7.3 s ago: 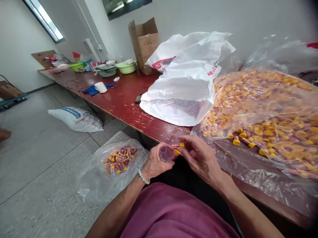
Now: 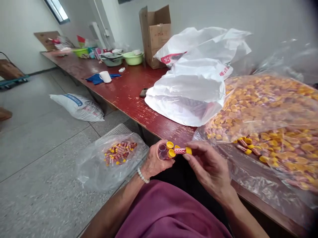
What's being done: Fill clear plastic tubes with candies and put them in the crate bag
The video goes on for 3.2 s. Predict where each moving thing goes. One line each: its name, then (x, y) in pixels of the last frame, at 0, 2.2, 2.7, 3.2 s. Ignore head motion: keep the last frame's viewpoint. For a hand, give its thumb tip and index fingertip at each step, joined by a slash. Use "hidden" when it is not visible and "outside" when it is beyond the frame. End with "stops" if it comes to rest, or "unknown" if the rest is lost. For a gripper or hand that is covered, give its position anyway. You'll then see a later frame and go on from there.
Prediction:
clear plastic tube: (165, 151) hidden hidden (174, 161)

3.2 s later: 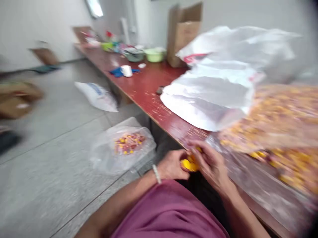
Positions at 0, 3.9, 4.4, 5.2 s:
right hand: (197, 156)/(193, 149) (168, 166)/(167, 157) (184, 146)/(179, 138) (215, 124)/(207, 117)

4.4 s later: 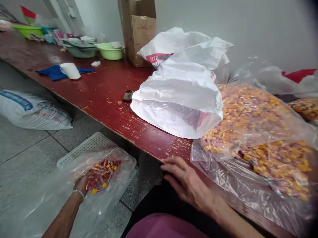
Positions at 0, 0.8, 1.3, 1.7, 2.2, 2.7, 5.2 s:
clear plastic tube: hidden hidden hidden hidden hidden (179, 122) (178, 144)
right hand: (170, 175)/(162, 166) (189, 127)/(181, 121) (193, 126)/(186, 120) (201, 123)/(200, 118) (210, 135)/(211, 127) (197, 130)/(196, 123) (181, 142)/(179, 131)

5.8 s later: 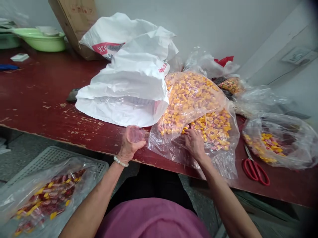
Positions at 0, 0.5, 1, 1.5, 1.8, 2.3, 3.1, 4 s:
clear plastic tube: (135, 136) (151, 147) (153, 149) (151, 146) (156, 148) (155, 149) (151, 148) (159, 154)
red candy with yellow cap: hidden (173, 138) (159, 146) (156, 143) (161, 144) (159, 146) (156, 143) hidden
red candy with yellow cap: hidden hidden hidden hidden (179, 146) (160, 153) (157, 150) hidden
left hand: (147, 142)/(139, 130) (157, 157)/(154, 140) (161, 162)/(156, 144) (159, 159)/(154, 140) (161, 159)/(160, 142) (159, 161)/(159, 144) (157, 161)/(155, 142) (160, 165)/(164, 148)
right hand: (185, 134)/(183, 131) (179, 137)/(178, 134) (164, 154)/(158, 146) (189, 129)/(188, 128) (183, 148)/(176, 141) (173, 163)/(159, 155) (183, 131)/(183, 130) (180, 158)/(166, 152)

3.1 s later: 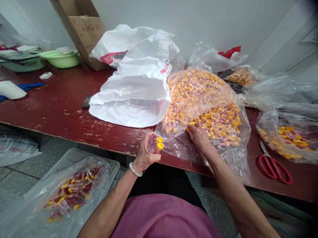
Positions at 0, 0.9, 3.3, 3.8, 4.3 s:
clear plastic tube: (154, 145) (162, 151) (155, 149) (157, 162) (155, 162)
red candy with yellow cap: hidden hidden hidden (163, 147) (153, 154)
left hand: (160, 157)/(157, 139) (164, 161)/(167, 145) (161, 166)/(156, 144) (160, 175)/(163, 151) (157, 175)/(160, 154)
right hand: (187, 129)/(187, 128) (182, 153)/(167, 148) unknown

